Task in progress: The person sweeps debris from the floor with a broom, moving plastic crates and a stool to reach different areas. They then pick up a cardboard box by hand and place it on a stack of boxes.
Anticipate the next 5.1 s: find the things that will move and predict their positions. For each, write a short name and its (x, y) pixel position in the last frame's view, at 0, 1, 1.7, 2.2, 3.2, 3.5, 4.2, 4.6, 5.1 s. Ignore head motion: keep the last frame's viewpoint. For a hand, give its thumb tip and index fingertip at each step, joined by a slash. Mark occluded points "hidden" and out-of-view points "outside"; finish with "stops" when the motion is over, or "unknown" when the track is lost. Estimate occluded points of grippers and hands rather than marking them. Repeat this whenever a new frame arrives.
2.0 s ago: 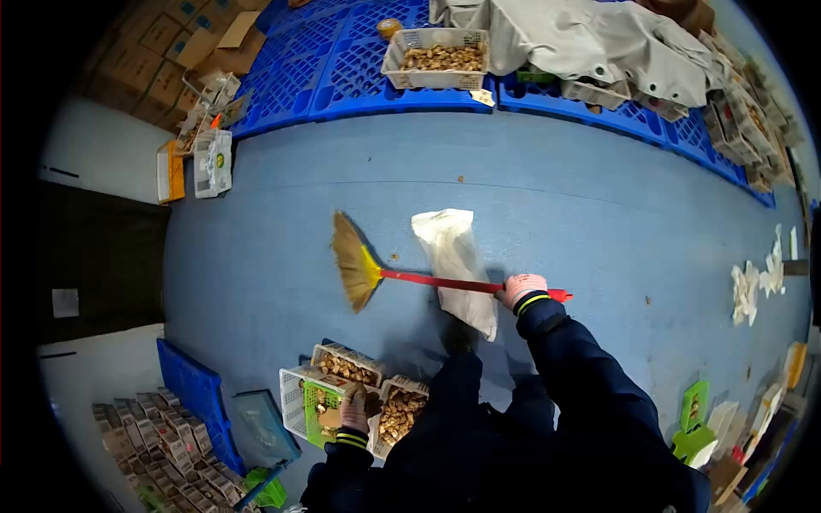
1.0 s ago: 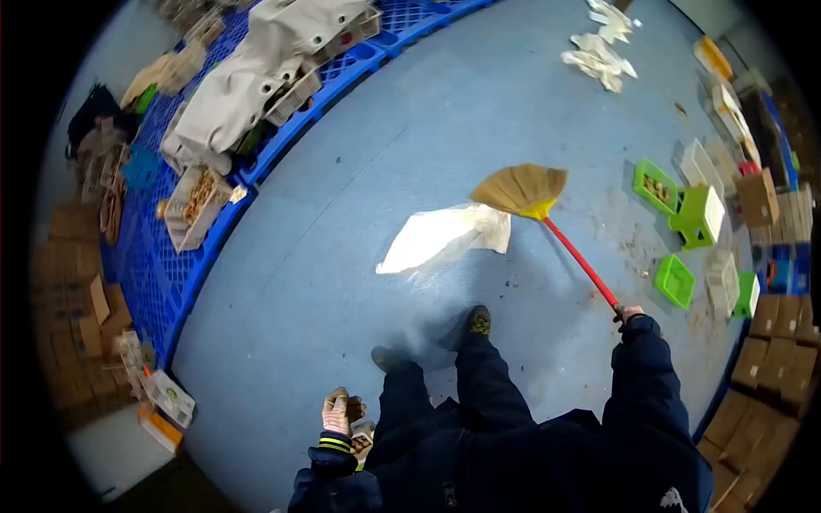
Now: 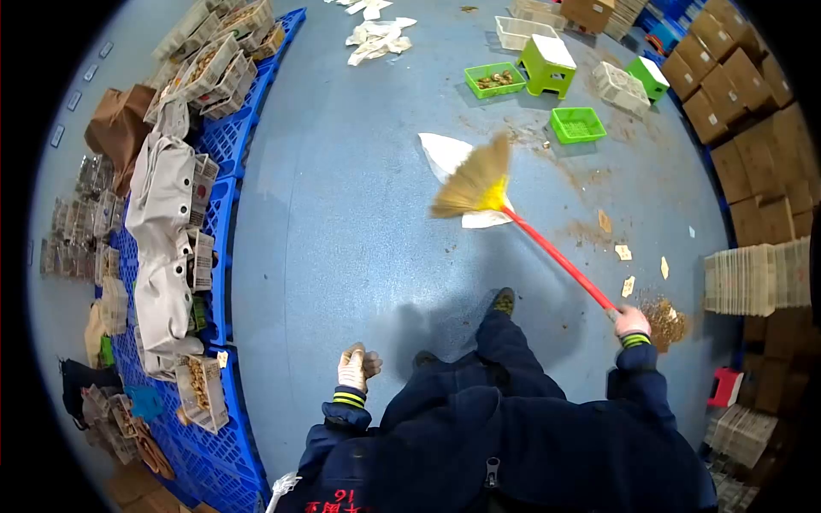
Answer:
straw broom with red handle: (518, 221) (658, 268) (494, 81) (395, 39) (545, 116) (618, 153) (652, 159) (647, 169) (634, 188)
white plastic bag: (455, 167) (647, 188) (636, 248) stops
left hand: (359, 347)/(361, 346) (495, 234)/(485, 243) (414, 107)/(410, 118) (367, 80)/(365, 93) (419, 58)/(413, 72) (484, 66)/(476, 76) (560, 79)/(553, 82) (570, 87)/(562, 86) (549, 120)/(544, 118)
right hand: (610, 310)/(618, 309) (704, 321)/(712, 329) (590, 130)/(600, 140) (451, 40)/(460, 43) (613, 144)/(627, 158) (672, 186)/(684, 202) (697, 194)/(704, 206) (687, 187)/(694, 197) (658, 190)/(662, 199)

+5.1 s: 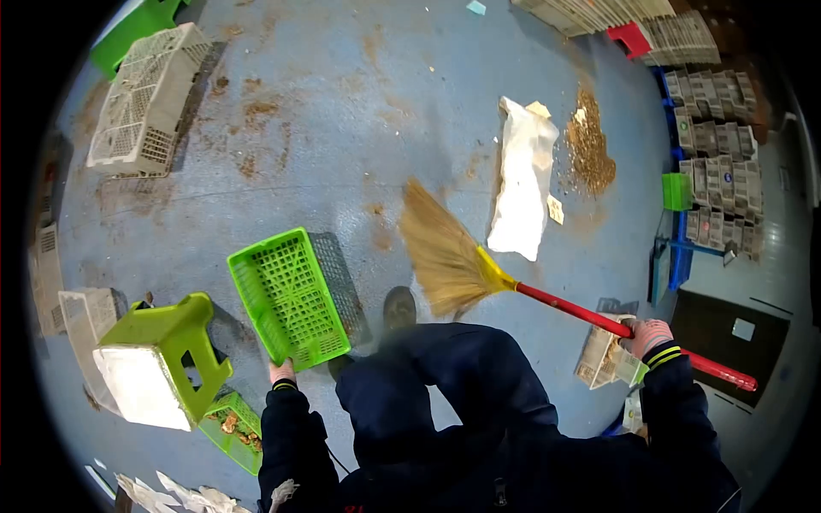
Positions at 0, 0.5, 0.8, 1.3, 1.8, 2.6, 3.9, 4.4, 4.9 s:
straw broom with red handle: (536, 294) (553, 324) (537, 386) (551, 394) (615, 337) (658, 285) (666, 219) (672, 228) (672, 228)
green plastic basket: (289, 299) (293, 311) (307, 259) (652, 234) (707, 201) (707, 166) (705, 145) (693, 150) (698, 157)
left hand: (288, 353)/(278, 351) (298, 398)/(303, 399) (287, 373)/(289, 381) (666, 295)/(668, 309) (724, 229)/(719, 232) (722, 169)/(719, 170) (714, 141)/(713, 139) (706, 140)/(704, 138) (709, 148)/(707, 148)
right hand: (625, 343)/(632, 330) (641, 426)/(646, 423) outside/(585, 512) (603, 489)/(596, 491) (668, 402)/(660, 409) (714, 308)/(710, 315) (712, 227)/(710, 231) (699, 192)/(696, 196) (702, 201)/(701, 202)

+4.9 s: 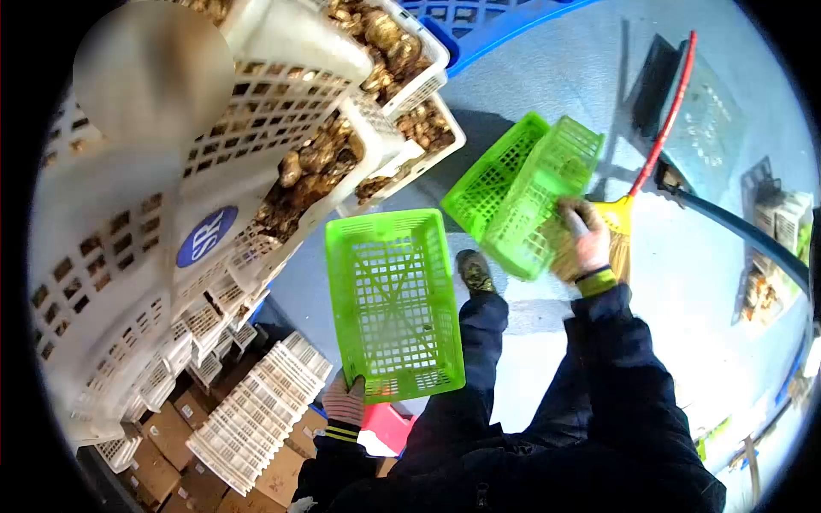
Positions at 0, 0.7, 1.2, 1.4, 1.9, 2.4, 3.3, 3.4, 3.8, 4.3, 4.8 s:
straw broom with red handle: (640, 180) (640, 180) (640, 180) (640, 180) (640, 180) (642, 214) outside outside outside outside outside
green plastic basket: (394, 305) (519, 187) (519, 187) (519, 187) hidden hidden hidden hidden hidden hidden hidden
green plastic basket: (544, 196) (639, 330) (515, 149) (515, 185) (507, 186) stops
left hand: (363, 377)/(357, 363) (440, 237)/(420, 207) (411, 349)/(406, 334) (407, 373)/(410, 364) (407, 365)/(405, 357) (455, 350)/(447, 336) outside outside outside outside outside
right hand: (566, 215)/(563, 204) (648, 364)/(652, 355) (590, 211)/(583, 184) (558, 213)/(550, 205) (635, 191)/(654, 185) (632, 214)/(633, 208) outside/(634, 497) outside/(635, 511) outside outside outside

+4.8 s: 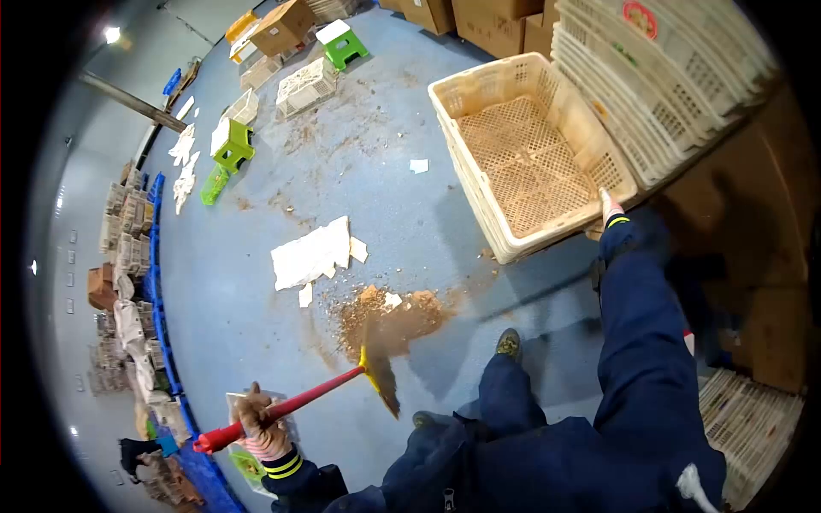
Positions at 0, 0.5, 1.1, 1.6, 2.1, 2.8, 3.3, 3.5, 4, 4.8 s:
straw broom with red handle: (336, 382) (350, 324) (438, 326) (475, 336) (473, 296) (478, 277) (447, 252) (418, 251) (476, 242) (417, 230)
short stack of cream plastic crates: (529, 158) (526, 209) (502, 323) (496, 308) (512, 308) (639, 294) (620, 301) (620, 299) (660, 283) (660, 283)
left hand: (239, 405)/(257, 416) (216, 344)/(236, 362) (374, 295)/(373, 308) (455, 322)/(439, 328) (451, 331)/(431, 325) (411, 270)/(403, 280) (343, 241)/(348, 261) (324, 231)/(331, 246) (389, 245)/(393, 272) (364, 256)/(363, 267)
right hand: (602, 190)/(596, 207) (591, 292)/(591, 285) (477, 428)/(476, 420) (441, 403)/(432, 392) (435, 375)/(406, 363) (657, 334)/(634, 304) (583, 336)/(560, 314) (587, 334)/(567, 311) (590, 297)/(595, 285) (399, 253)/(398, 257)

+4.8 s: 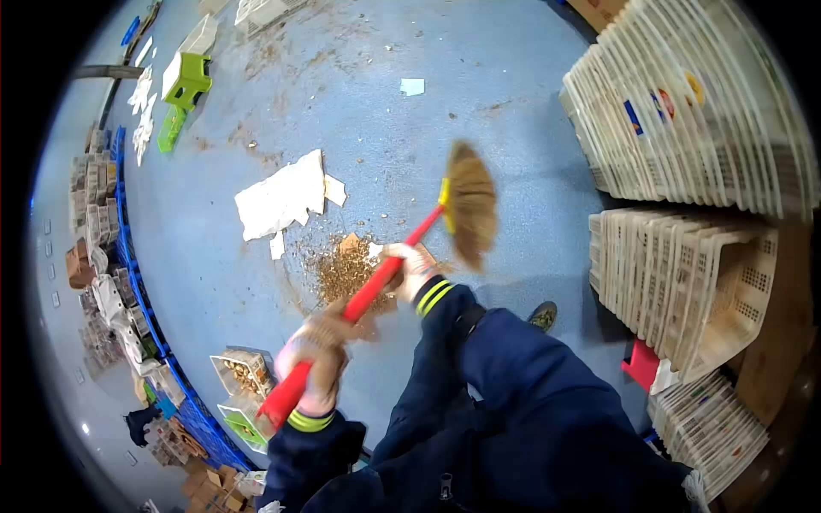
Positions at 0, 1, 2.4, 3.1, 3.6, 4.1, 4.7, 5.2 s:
straw broom with red handle: (422, 230) (233, 183) outside outside outside outside outside hidden
left hand: (339, 345)/(339, 357) (179, 407)/(169, 402) outside unknown
right hand: (389, 247)/(388, 253) (262, 226)/(263, 233) outside outside outside outside outside outside

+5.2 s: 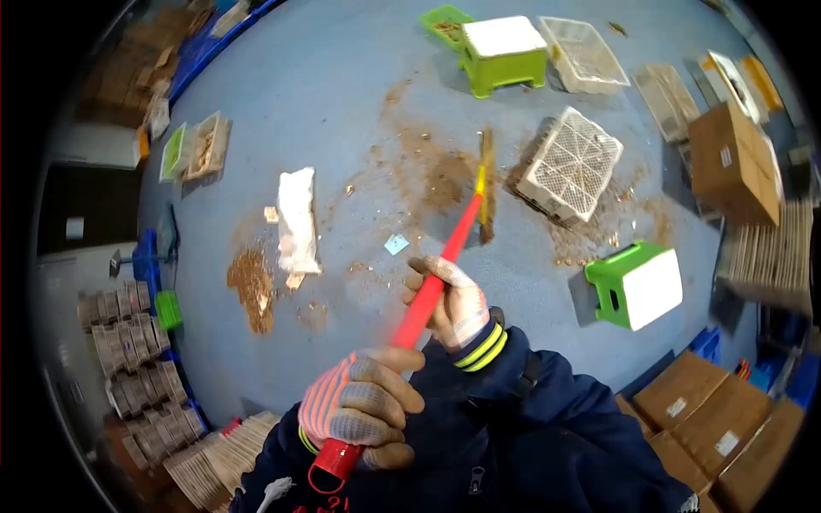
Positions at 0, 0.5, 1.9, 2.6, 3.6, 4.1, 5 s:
straw broom with red handle: (463, 228) (356, 303) (202, 309) (378, 107) (504, 82) (521, 57) (531, 85)
white plastic bag: (298, 221) (298, 221) (182, 274) (293, 204) stops
white perforated plastic crate: (570, 164) (570, 164) (570, 164) (570, 164) (566, 183) (578, 184) (543, 216)
left hand: (418, 433)/(393, 434) (341, 382)/(329, 384) (157, 404)/(170, 410) (206, 93)/(217, 135) (497, 7)/(499, 19) (483, 2)/(477, 20) (472, 38)/(454, 61)
right hand: (436, 261)/(417, 265) (359, 308)/(356, 315) (199, 340)/(202, 352) (572, 254)/(587, 262) (583, 119)/(592, 117) (608, 125)/(620, 124) (595, 201)/(617, 200)

